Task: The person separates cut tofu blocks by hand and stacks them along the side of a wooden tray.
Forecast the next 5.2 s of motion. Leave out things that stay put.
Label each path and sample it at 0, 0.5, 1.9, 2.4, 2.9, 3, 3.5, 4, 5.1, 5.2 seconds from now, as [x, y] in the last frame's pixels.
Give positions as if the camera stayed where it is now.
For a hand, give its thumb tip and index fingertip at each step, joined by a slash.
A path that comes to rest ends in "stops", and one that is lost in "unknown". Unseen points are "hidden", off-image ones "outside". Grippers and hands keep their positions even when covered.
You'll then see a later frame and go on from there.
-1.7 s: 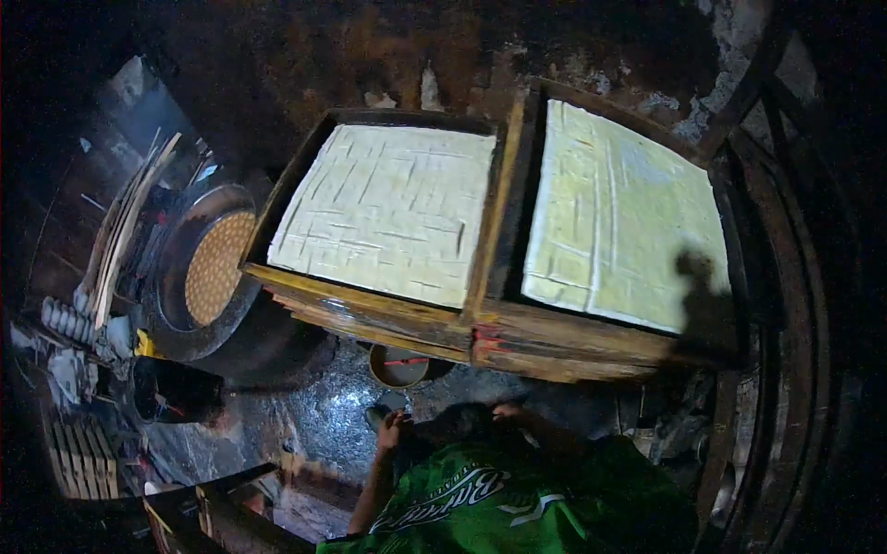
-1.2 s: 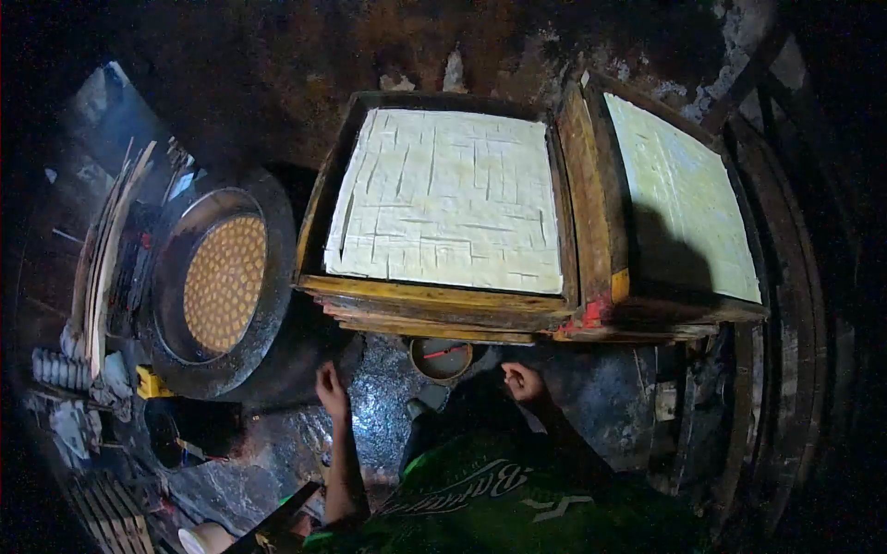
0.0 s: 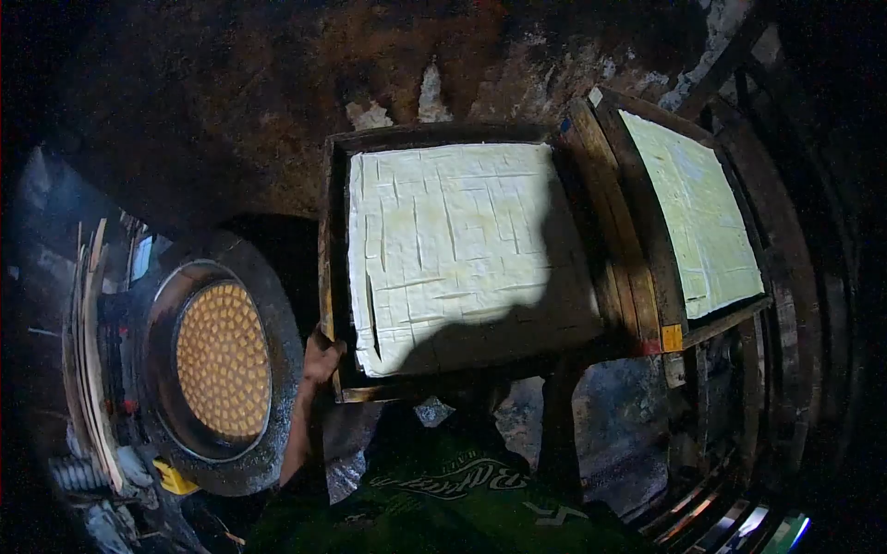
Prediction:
left hand: [341, 346]/[336, 322] [337, 366]/[333, 362] [370, 179]/[362, 178] [381, 174]/[378, 169] [383, 172]/[379, 173] [381, 169]/[378, 170] [362, 175]/[368, 169] [353, 181]/[360, 167] [347, 187]/[358, 163] [349, 185]/[359, 158]
right hand: [566, 372]/[575, 360] [589, 373]/[599, 363] [404, 174]/[402, 163] [401, 176]/[396, 167] [397, 179]/[394, 174] [398, 178]/[396, 172] [376, 186]/[370, 171] [373, 189]/[364, 173] [384, 185]/[377, 167] [384, 185]/[377, 167]

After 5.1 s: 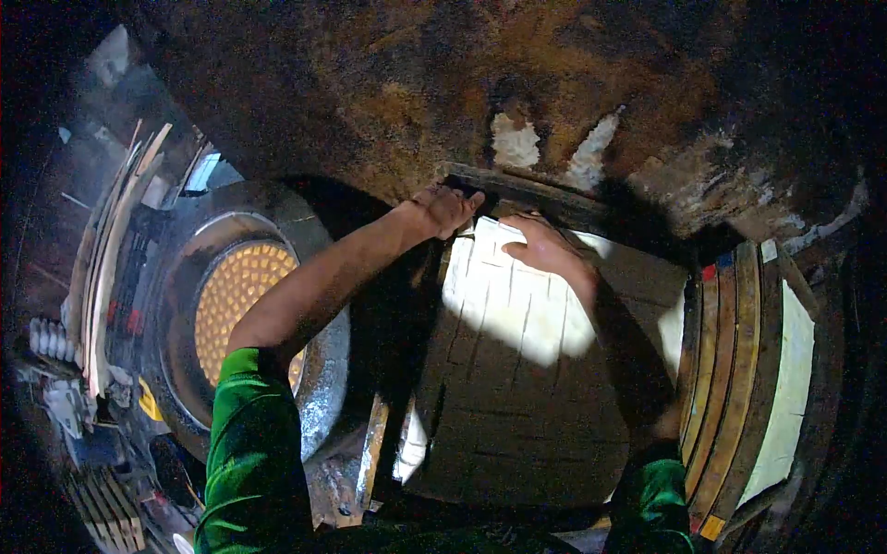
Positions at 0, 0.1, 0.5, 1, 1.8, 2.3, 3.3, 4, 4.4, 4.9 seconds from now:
left hand: [453, 225]/[478, 197] [458, 225]/[484, 193] [463, 236]/[475, 193] [467, 240]/[474, 208] [467, 239]/[475, 212] [478, 246]/[471, 217] [511, 254]/[510, 241] [509, 258]/[509, 239] [507, 256]/[504, 229] [526, 234]/[499, 225]
right hand: [505, 249]/[503, 217] [506, 249]/[504, 217] [509, 250]/[508, 221] [508, 249]/[506, 220] [512, 249]/[507, 221] [513, 242]/[514, 219] [527, 256]/[524, 242] [523, 258]/[512, 237] [515, 260]/[515, 236] [512, 242]/[521, 229]

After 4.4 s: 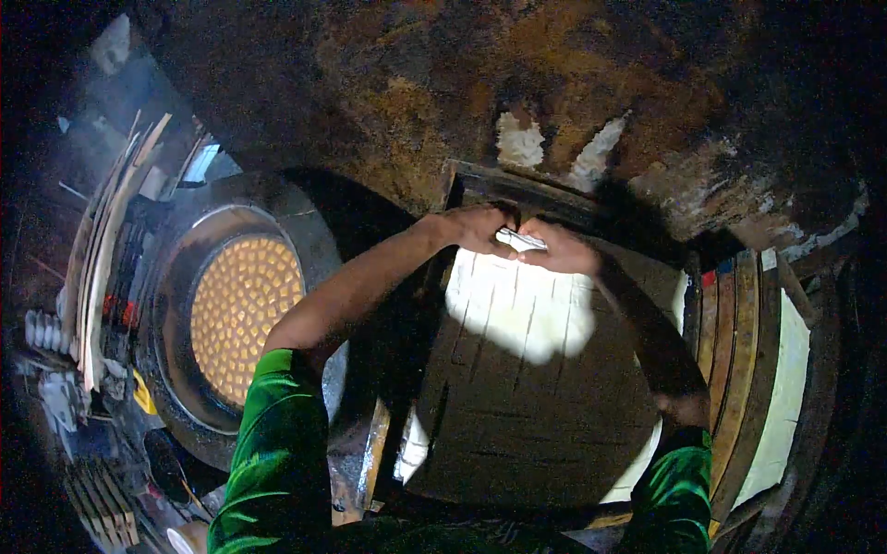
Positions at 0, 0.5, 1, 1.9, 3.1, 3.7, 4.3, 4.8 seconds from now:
bunch of cut tofu blocks: [518, 241] [527, 233] [512, 269] [517, 263] [523, 252] [513, 281] [511, 287] [510, 299]
left hand: [514, 260]/[510, 232] [534, 238]/[506, 228] [525, 277]/[500, 258] [524, 268]/[500, 226] [536, 260]/[506, 241] [524, 281]/[488, 263] [519, 301]/[502, 262] [511, 325]/[505, 273]
right hand: [522, 263]/[521, 239] [519, 246]/[528, 233] [518, 286]/[526, 253] [515, 290]/[514, 258] [514, 273]/[520, 252] [512, 295]/[528, 270] [508, 315]/[516, 275] [512, 326]/[522, 281]

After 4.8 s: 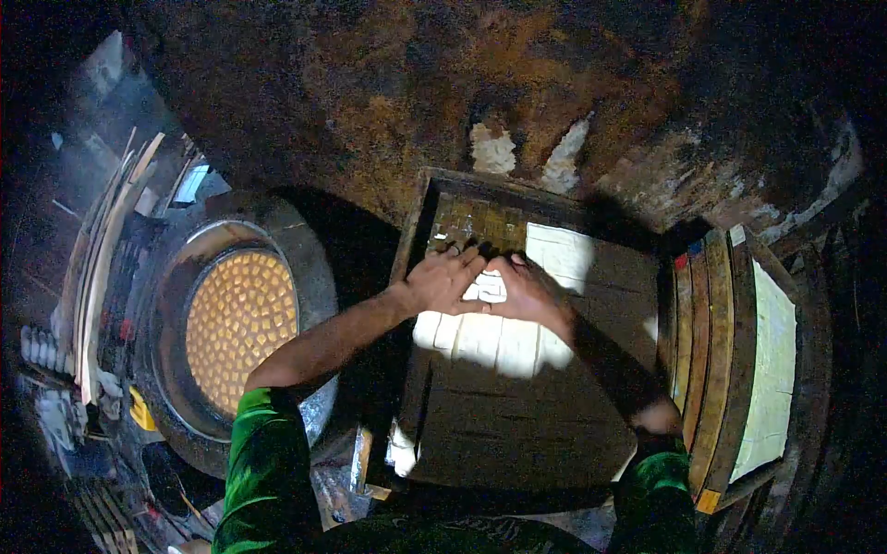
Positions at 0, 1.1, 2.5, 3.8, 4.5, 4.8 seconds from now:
bunch of cut tofu blocks: [484, 285] [481, 238] [467, 236] [487, 242] stops
left hand: [485, 308]/[478, 263] [473, 257]/[465, 212] [454, 255]/[449, 218] [488, 261]/[484, 223] [478, 276]/[473, 249] [472, 290]/[467, 267]
right hand: [487, 310]/[493, 269] [481, 259]/[488, 214] [465, 255]/[469, 213] [506, 263]/[508, 219] [515, 280]/[515, 255] [504, 302]/[499, 284]

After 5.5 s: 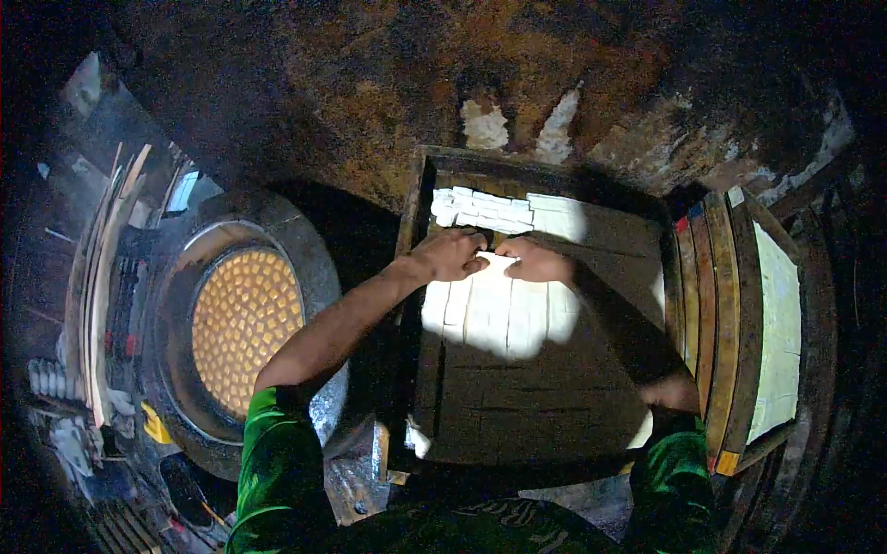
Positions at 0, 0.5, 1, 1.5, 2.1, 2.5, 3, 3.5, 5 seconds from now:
bunch of cut tofu blocks: [491, 263] [496, 263] [496, 274] [496, 281] [492, 277] [494, 298] [494, 301] [496, 302] [497, 320]
left hand: [484, 267]/[480, 249] [492, 276]/[483, 253] [493, 275]/[482, 255] [495, 279]/[481, 264] [488, 294]/[478, 268] [494, 310]/[490, 276] [497, 293]/[490, 272] [499, 307]/[476, 283] [503, 315]/[486, 296]
right hand: [506, 275]/[499, 257] [514, 272]/[501, 255] [506, 285]/[498, 264] [497, 297]/[494, 276] [498, 299]/[495, 273] [505, 308]/[507, 282] [502, 309]/[501, 289] [497, 325]/[499, 290] [493, 335]/[494, 303]

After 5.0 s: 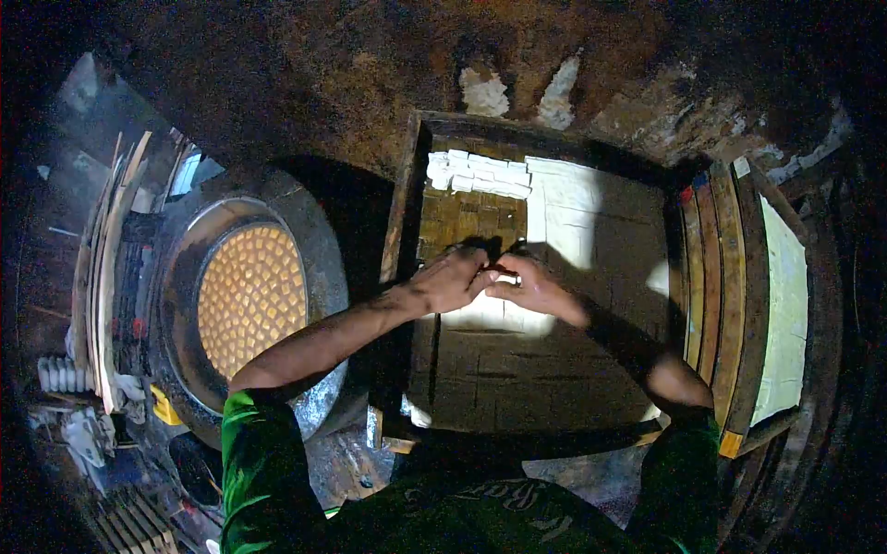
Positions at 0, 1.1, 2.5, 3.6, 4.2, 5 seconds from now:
bunch of cut tofu blocks: [492, 281] [480, 309] [480, 229] [476, 229] stops
left hand: [497, 275]/[482, 258] [475, 329]/[469, 284] [492, 256]/[486, 205] [474, 257]/[472, 201] [456, 254]/[456, 204] [457, 251]/[456, 205]
right hand: [487, 297]/[490, 264] [481, 333]/[487, 283] [512, 262]/[508, 202] [520, 259]/[513, 205] [521, 262]/[514, 225] [518, 250]/[528, 238]

